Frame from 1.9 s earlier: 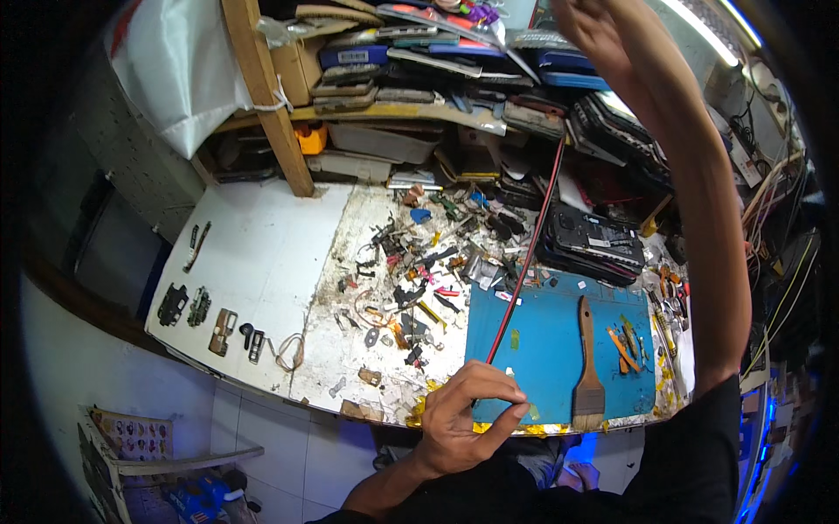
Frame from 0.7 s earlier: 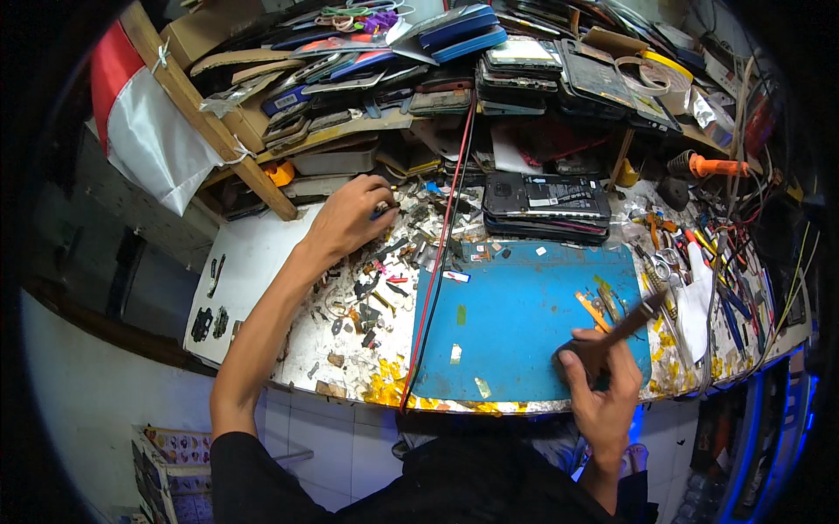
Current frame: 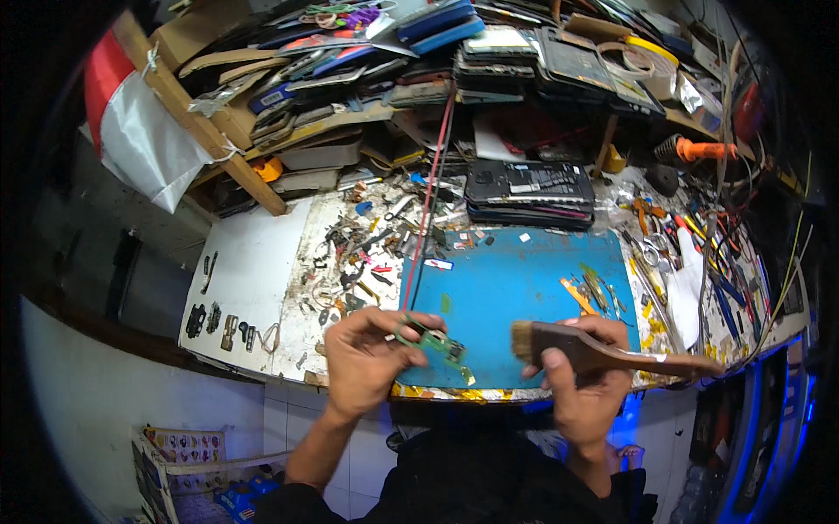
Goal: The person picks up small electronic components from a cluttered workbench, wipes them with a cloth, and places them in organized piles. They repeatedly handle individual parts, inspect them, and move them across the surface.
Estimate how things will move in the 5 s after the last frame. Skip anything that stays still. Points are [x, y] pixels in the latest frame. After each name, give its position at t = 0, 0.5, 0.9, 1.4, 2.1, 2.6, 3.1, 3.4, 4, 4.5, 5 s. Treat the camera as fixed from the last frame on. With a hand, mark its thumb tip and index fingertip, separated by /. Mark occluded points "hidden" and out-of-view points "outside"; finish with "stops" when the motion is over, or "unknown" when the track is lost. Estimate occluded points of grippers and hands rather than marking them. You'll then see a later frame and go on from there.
wooden-handled paintbrush: [603, 355] [592, 355] [575, 363] [596, 307] [616, 310] [603, 324] [598, 326] [600, 320] [586, 319] [554, 316] [564, 296]
long green circuit board: [433, 341] [461, 363] [469, 364] [487, 367] [246, 308] [212, 322] [218, 321] stops
dark phone part with flex cable: hidden hidden hidden hidden hidden hidden hidden hidden [333, 175] [360, 278] [402, 366]
left hand: [422, 352]/[407, 337] [445, 363]/[439, 362] [460, 391]/[462, 403] [478, 387]/[472, 395] [245, 316]/[231, 307] [207, 335]/[204, 329] [215, 296]/[215, 285] [387, 210]/[407, 185] [334, 176]/[336, 169] [323, 294]/[303, 242] [377, 402]/[340, 385]
right hand: [540, 354]/[570, 323] [524, 345]/[532, 315] [519, 386]/[520, 367] [570, 317]/[576, 304] [583, 327]/[591, 306] [569, 338]/[575, 314] [552, 338]/[559, 330] [549, 329]/[552, 329] [536, 329]/[541, 330] [535, 349]/[557, 348] [537, 320]/[544, 329]

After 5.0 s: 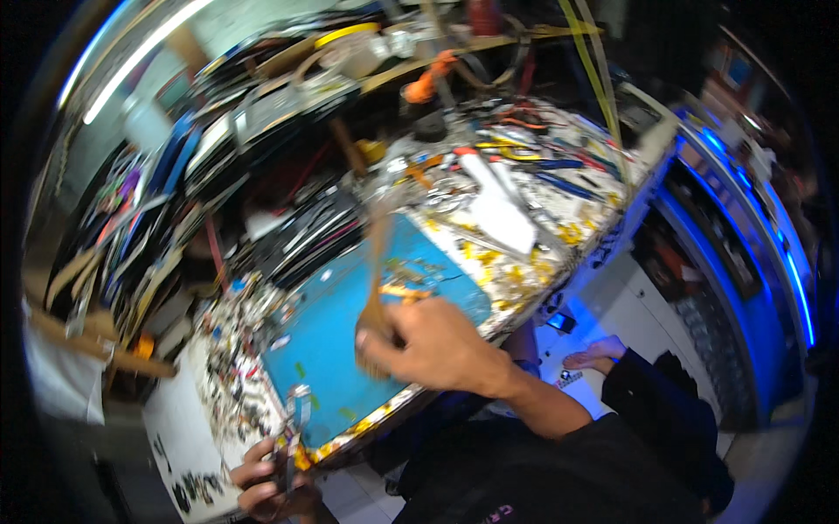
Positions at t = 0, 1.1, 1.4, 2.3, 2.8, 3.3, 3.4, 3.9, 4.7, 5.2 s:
wooden-handled paintbrush: [375, 301] [361, 343] [361, 343] [361, 343] [361, 343] [361, 323] [362, 319] [372, 282] [387, 371] [386, 336]
small green and gold circuit board: hidden hidden hidden hidden hidden hidden hidden [226, 317] [331, 410] [378, 415]
left hand: [293, 476]/[260, 478] [423, 427]/[417, 420] [377, 445]/[366, 439] [257, 291]/[249, 279] [240, 308]/[235, 292] [257, 320]/[251, 304] [256, 318]/[251, 305] [211, 311]/[226, 322] [322, 426]/[334, 437] [350, 439]/[357, 441]
right hand: [363, 337]/[386, 336] [668, 195]/[667, 194] [652, 142]/[652, 140] [587, 226]/[577, 221] [390, 385]/[372, 346] [396, 333]/[378, 311] [395, 329]/[379, 308] [388, 324]/[391, 298] [342, 378]/[342, 343] [369, 347]/[369, 327]

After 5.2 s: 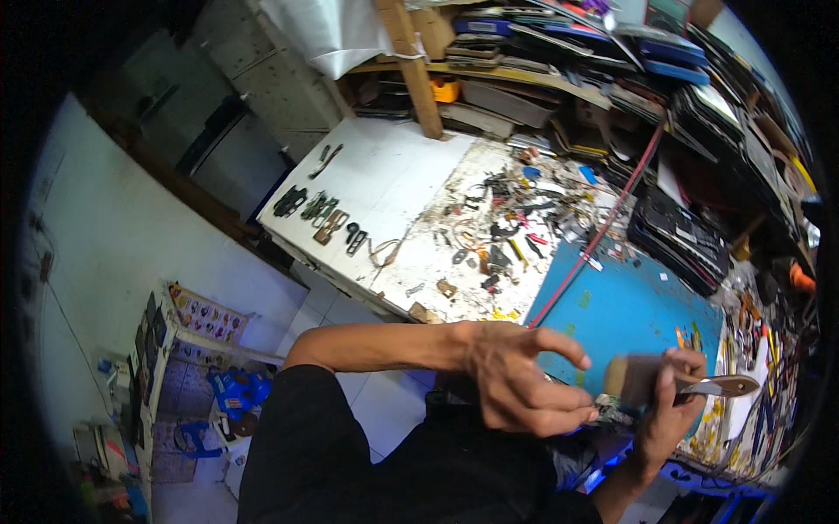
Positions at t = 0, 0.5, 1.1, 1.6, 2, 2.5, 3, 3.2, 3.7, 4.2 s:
wooden-handled paintbrush: [682, 385] [682, 389] [676, 394] [665, 405] [675, 407] [678, 410] [668, 396] [675, 392] [658, 390] [659, 399]
small green and gold circuit board: [611, 413] [461, 239] [319, 208] stops
small green circuit board: hidden hidden hidden hidden hidden hidden [541, 176] [530, 239] [566, 329] [586, 358]
left hand: [570, 398]/[581, 410] [431, 265]/[439, 261] [303, 233]/[314, 216] [382, 195]/[385, 180] [585, 189]/[606, 180] [589, 191]/[590, 181] [546, 159]/[544, 171] [531, 217]/[550, 218] [568, 330]/[580, 317] [572, 361]/[570, 354]
right hand: [664, 372]/[671, 359] [668, 368]/[676, 359] [666, 380]/[676, 373] [648, 395]/[656, 389] [652, 399]/[653, 392] [645, 394]/[649, 385] [635, 372]/[660, 356] [635, 369]/[660, 347] [619, 364]/[644, 338] [638, 382]/[665, 357]

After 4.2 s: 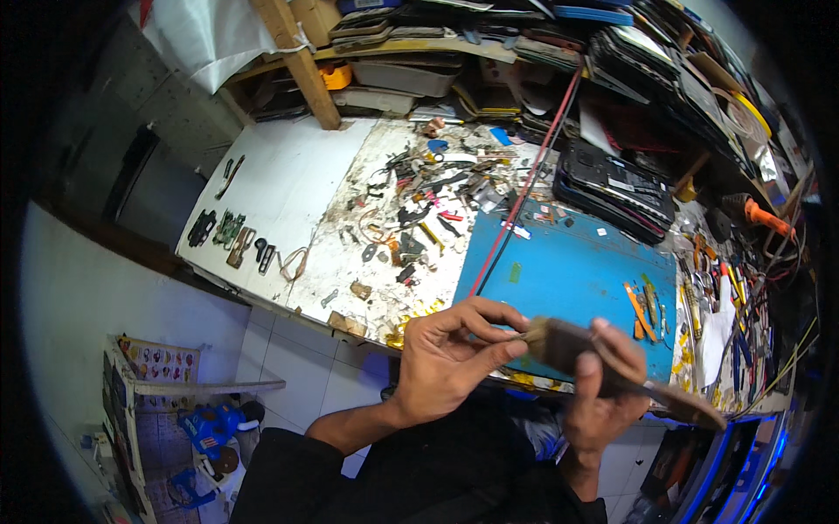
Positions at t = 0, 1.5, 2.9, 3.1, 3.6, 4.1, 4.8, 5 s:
wooden-handled paintbrush: [619, 373] [657, 335] [652, 334] [654, 334] [657, 360] [648, 349] [622, 374] [614, 389]
small green circuit board: [527, 339] [227, 216] stops
left hand: [510, 346]/[507, 339] [306, 280]/[300, 247] [386, 199]/[400, 168] [395, 202]/[417, 177] [388, 190]/[401, 177] [387, 187]/[388, 175] [371, 163]/[376, 156] [371, 155]/[374, 149]
right hand: [591, 357]/[617, 324] [658, 363]/[656, 340] [638, 362]/[633, 349] [639, 362]/[631, 351] [640, 393]/[636, 371] [635, 375]/[634, 349] [594, 358]/[621, 366] [588, 359]/[610, 369]

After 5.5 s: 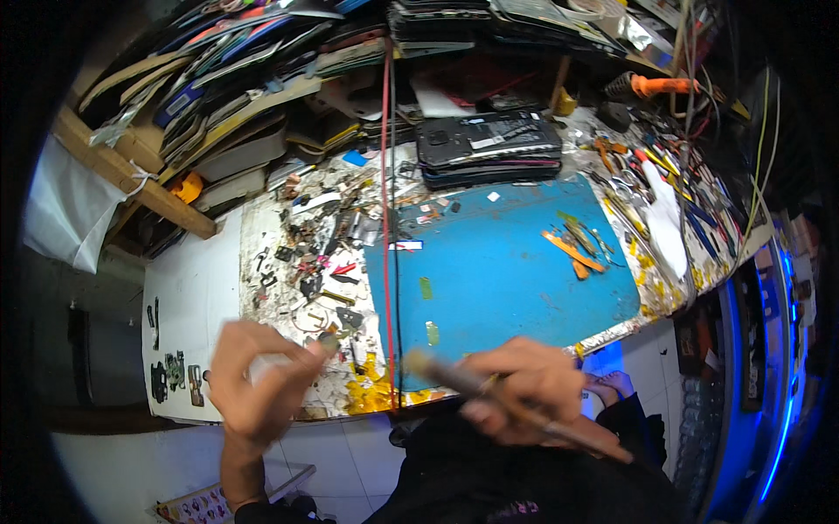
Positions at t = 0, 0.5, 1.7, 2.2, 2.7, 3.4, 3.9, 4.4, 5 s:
wooden-handled paintbrush: [505, 400] [552, 357] [477, 310] stops
tiny thin metal piece: [328, 342] [405, 405] [488, 388] hidden hidden hidden hidden hidden hidden
black camera lens cover: [285, 253] [285, 253] [285, 253] [285, 253] [285, 253] [285, 253] [285, 253] [287, 255] [292, 268]
left hand: [315, 353]/[311, 350] [391, 412]/[398, 411] [489, 397]/[483, 391] [449, 392]/[434, 383] [339, 382]/[312, 353] [278, 313]/[266, 288] [260, 260]/[255, 240] [289, 263]/[280, 250] [287, 264]/[279, 256]
right hand: [460, 403]/[494, 390] [494, 370]/[528, 336] [517, 396]/[499, 382] [623, 232]/[623, 224] [623, 246]/[620, 245] [532, 332]/[535, 323] [562, 327]/[561, 318] [577, 337]/[578, 316] [531, 324]/[540, 307]

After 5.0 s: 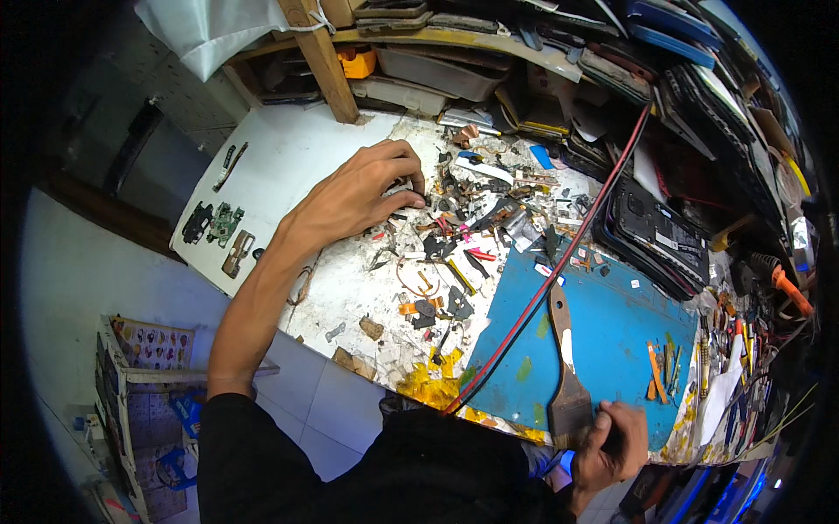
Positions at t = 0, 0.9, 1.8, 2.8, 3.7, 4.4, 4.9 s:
wooden-handled paintbrush: [568, 372] [642, 414] [612, 369] stops
black camera lens cover: [434, 217] [453, 267] [483, 335] [515, 414] [511, 434] [497, 422] [394, 352]
left hand: [417, 203]/[414, 190] [421, 270]/[440, 277] [469, 352]/[468, 309] [489, 422]/[502, 363] [481, 452]/[516, 399] [475, 439]/[502, 382] [401, 379]/[374, 319]
right hand: [594, 409]/[608, 399] [600, 400]/[622, 390] [616, 363]/[636, 351] [505, 433]/[541, 398] [502, 454]/[544, 418] [501, 437]/[528, 432] [461, 363]/[453, 338]

